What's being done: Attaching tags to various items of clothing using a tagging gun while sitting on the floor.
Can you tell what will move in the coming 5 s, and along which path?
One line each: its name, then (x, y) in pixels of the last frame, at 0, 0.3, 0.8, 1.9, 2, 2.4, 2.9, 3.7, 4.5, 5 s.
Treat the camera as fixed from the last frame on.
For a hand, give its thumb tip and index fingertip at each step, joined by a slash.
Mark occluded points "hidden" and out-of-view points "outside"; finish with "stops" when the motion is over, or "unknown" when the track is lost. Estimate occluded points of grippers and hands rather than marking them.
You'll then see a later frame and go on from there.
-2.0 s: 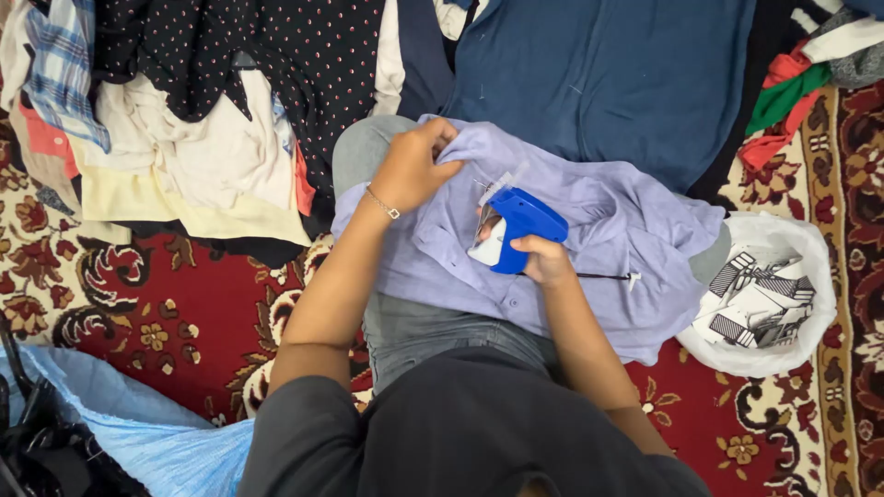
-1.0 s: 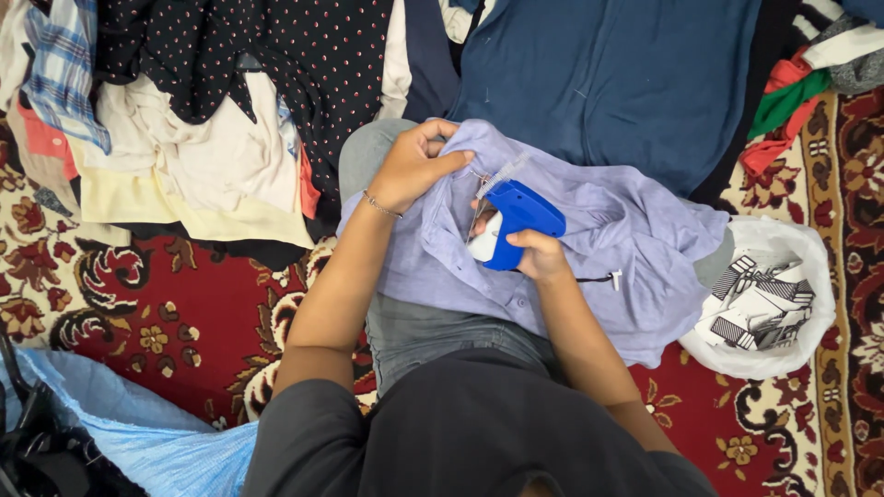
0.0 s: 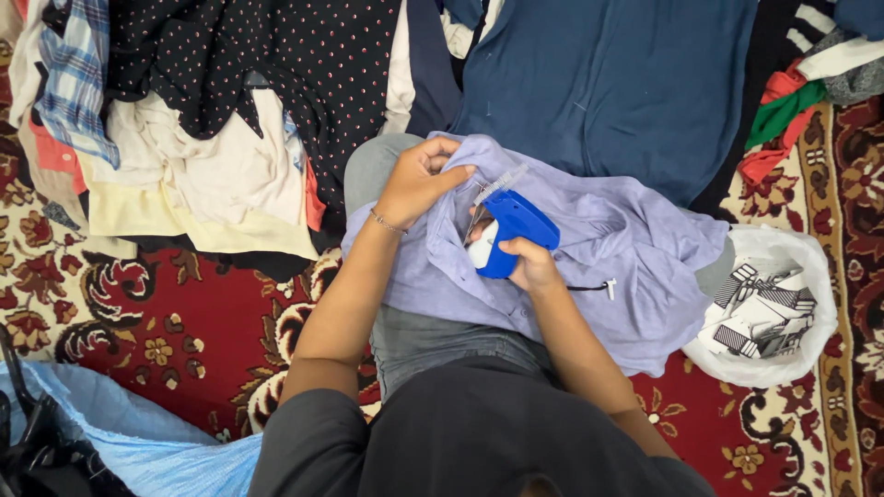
blue tagging gun: (512, 229) (513, 230) (515, 230) (516, 232) (514, 232) (518, 226) (517, 217) (532, 213) stops
black and white hang tag: hidden hidden hidden (476, 223) (476, 223) (481, 215) (482, 203) (496, 197) stops
left hand: (472, 169)/(468, 151) (476, 174)/(470, 155) (468, 187)/(465, 122) (469, 194)/(478, 165) (468, 197)/(477, 168) (470, 189)/(460, 118) (476, 188)/(484, 173) (488, 193)/(503, 178) stops
right hand: (497, 237)/(482, 215) (495, 237)/(484, 211) (494, 239)/(486, 210) (493, 242)/(475, 205) (503, 247)/(475, 211) (509, 240)/(484, 205) (509, 219)/(493, 201) (505, 209)/(514, 202) (499, 210)/(501, 199) (499, 208)/(502, 196)

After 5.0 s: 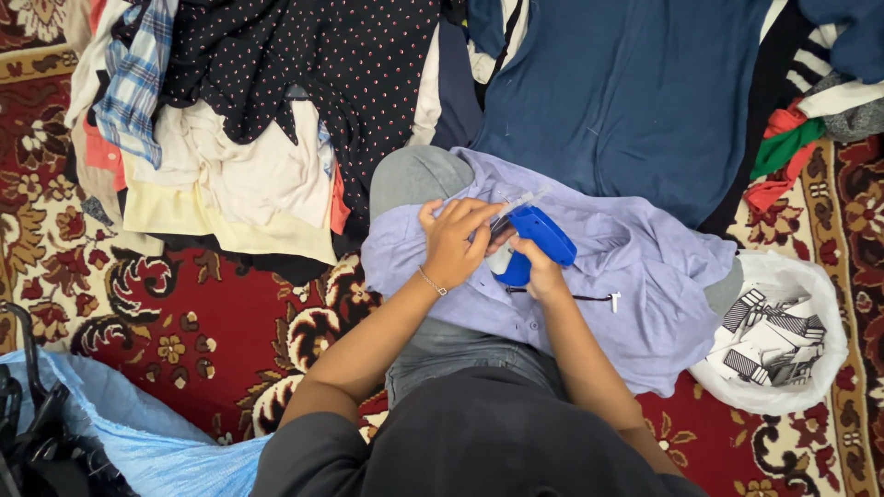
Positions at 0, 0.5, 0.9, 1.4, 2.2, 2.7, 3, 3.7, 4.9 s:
blue tagging gun: (533, 239) (535, 237) (534, 237) (532, 238) (540, 249) (545, 257) (560, 260) (606, 259) (783, 366)
lavender polo shirt: (586, 273) (586, 271) (585, 272) (584, 272) (582, 275) (580, 280) (548, 264) stops
black and white hang tag: (499, 228) hidden hidden hidden (501, 223) hidden hidden hidden (516, 239)
left hand: (489, 222)/(506, 209) (487, 223)/(506, 209) (486, 222)/(505, 208) (492, 222)/(504, 208) (512, 216)/(516, 208) (520, 211)/(521, 205) (518, 209)/(521, 202) (520, 205)/(521, 199) (713, 392)/(703, 343)
right hand: (502, 239)/(505, 229) (518, 234)/(509, 251) (516, 236)/(507, 249) (512, 237)/(498, 244) (510, 244)/(515, 234) (520, 250)/(512, 251) (543, 255)/(530, 255) (603, 245)/(585, 243) (762, 335)/(817, 353)

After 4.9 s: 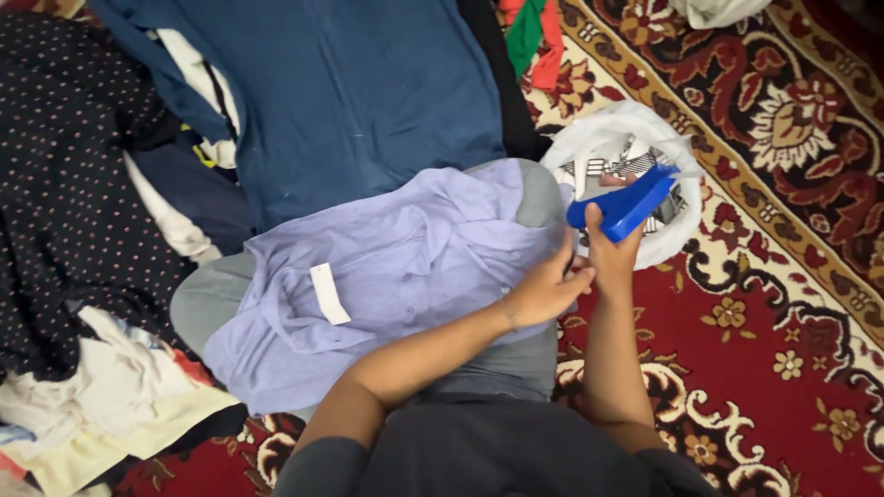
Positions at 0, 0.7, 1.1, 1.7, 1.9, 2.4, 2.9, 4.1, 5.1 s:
blue tagging gun: (628, 204) (640, 189) (634, 194) (626, 191) (619, 217) stops
lavender polo shirt: (394, 276) (394, 276) (394, 276) (394, 276) (394, 276) (394, 276) (411, 294) (395, 279) (363, 136)
black and white hang tag: (329, 294) (329, 294) (329, 294) (329, 294) (329, 294) (329, 294) (329, 294) (317, 283) (264, 47)
left hand: (590, 277)/(564, 232) (638, 249)/(616, 218) (637, 221)/(626, 214) (626, 207)/(616, 176) (582, 186)/(594, 139) (345, 215)/(354, 186) (300, 300)/(300, 289) (238, 274)/(232, 282) (209, 34)/(209, 36)
right hand: (585, 200)/(638, 176) (639, 213)/(662, 183) (630, 221)/(652, 185) (622, 198)/(650, 169) (584, 154)/(598, 131) (441, 196)/(417, 184) (462, 221)/(447, 217) (468, 180)/(457, 168) (407, 2)/outside

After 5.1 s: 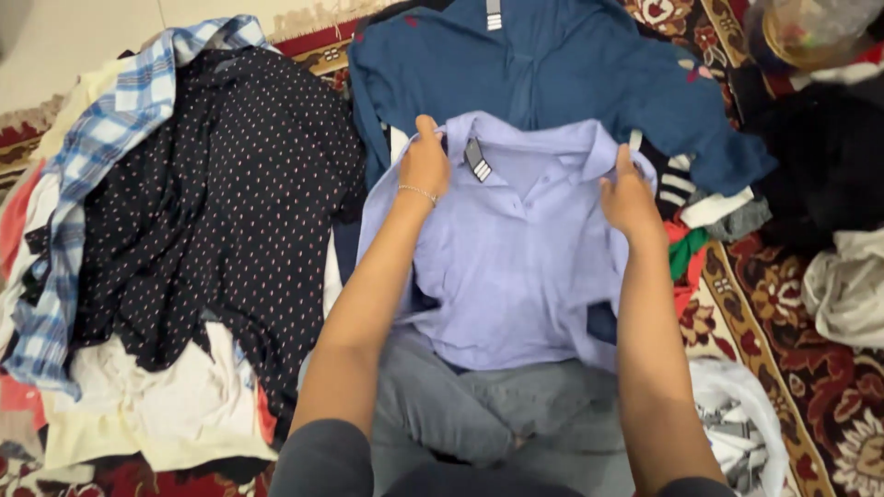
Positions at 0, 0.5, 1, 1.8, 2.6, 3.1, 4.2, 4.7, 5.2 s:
lavender polo shirt: (508, 255) (515, 196) (522, 95) (503, 109) (525, 126) (491, 155) (480, 194) (480, 202) (487, 203)
black and white hang tag: (477, 160) (488, 63) outside outside stops
left hand: (437, 133)/(434, 133) (451, 39)/(455, 31) outside (398, 73)/(403, 61) (413, 143)/(417, 142) (404, 260)/(408, 239) (347, 276)/(350, 279) (437, 303)/(444, 289) (444, 307)/(449, 284)
right hand: (607, 178)/(625, 150) (595, 83)/(654, 37) outside (625, 110)/(643, 79) (671, 133)/(678, 120) (557, 281)/(574, 251) (606, 292)/(610, 283) (501, 300)/(499, 290) (479, 291)/(472, 276)

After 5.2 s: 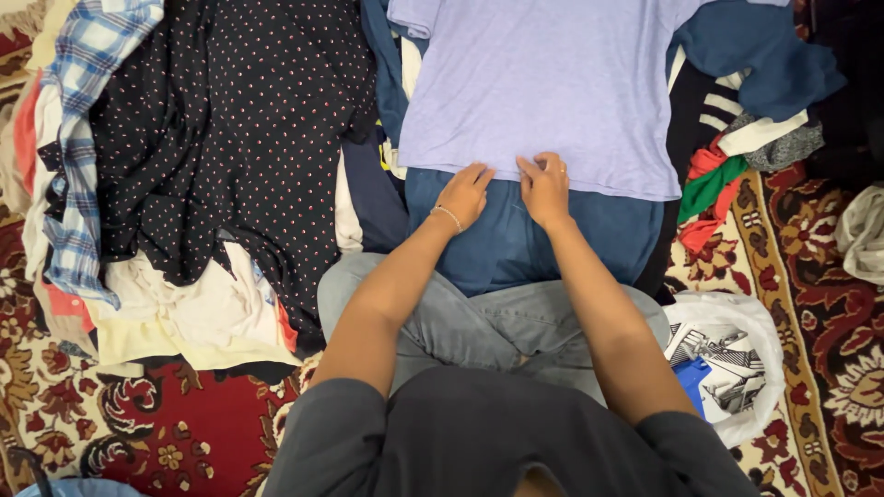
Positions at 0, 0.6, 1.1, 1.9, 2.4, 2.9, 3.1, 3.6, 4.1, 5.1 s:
lavender polo shirt: (546, 80) (545, 73) (537, 60) (543, 55) (546, 59) (544, 63) (549, 63) (579, 35) (571, 48) (565, 62)
left hand: (483, 194)/(492, 170) (489, 193)/(488, 164) (482, 172)/(482, 159) (427, 153)/(428, 131) (394, 146)/(402, 142) (401, 166)/(397, 154) (415, 147)/(410, 138) (433, 29)/(430, 16) outside outside
right hand: (523, 178)/(518, 162) (534, 181)/(538, 170) (535, 183)/(537, 167) (628, 191)/(630, 167) (665, 177)/(665, 177) (630, 201)/(640, 198) (558, 183)/(581, 149) (482, 192)/(494, 159) (480, 197)/(490, 164) (489, 211)/(499, 178)

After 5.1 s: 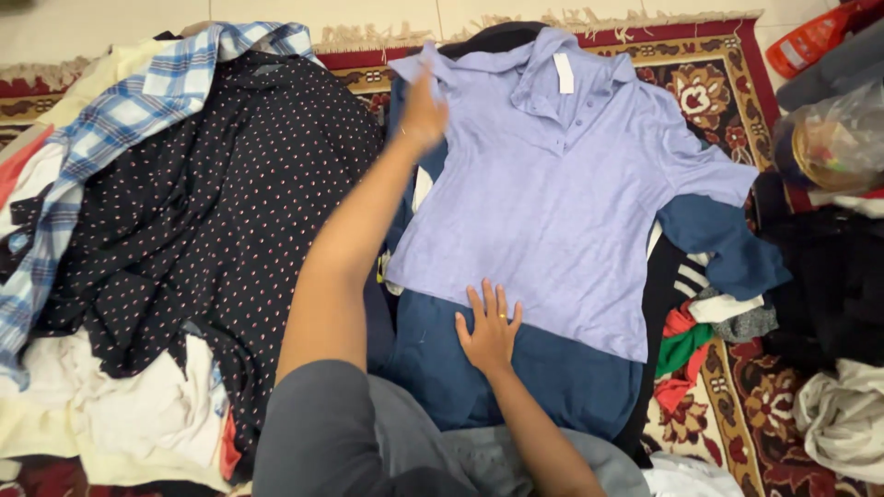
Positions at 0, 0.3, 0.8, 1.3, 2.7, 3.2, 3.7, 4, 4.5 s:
lavender polo shirt: (546, 200) (583, 276) stops
black polka-dot garment: (214, 221) (214, 221) (214, 221) (232, 236) (300, 373) (442, 414) (569, 432) (576, 420) (567, 399)
left hand: (436, 102)/(429, 63) (456, 284)/(459, 253) (455, 283)/(462, 272) (245, 230)/(247, 217) (178, 383)/(188, 375) (267, 344)/(280, 333) (405, 283)/(426, 254) (447, 259)/(449, 242) (425, 223)/(425, 223)
right hand: (459, 316)/(472, 286) (453, 327)/(462, 297) (481, 331)/(484, 310) (396, 266)/(393, 250) (485, 282)/(477, 284) (667, 288)/(651, 276) (735, 383)/(716, 367) (715, 387)/(696, 375) (733, 349)/(723, 338)

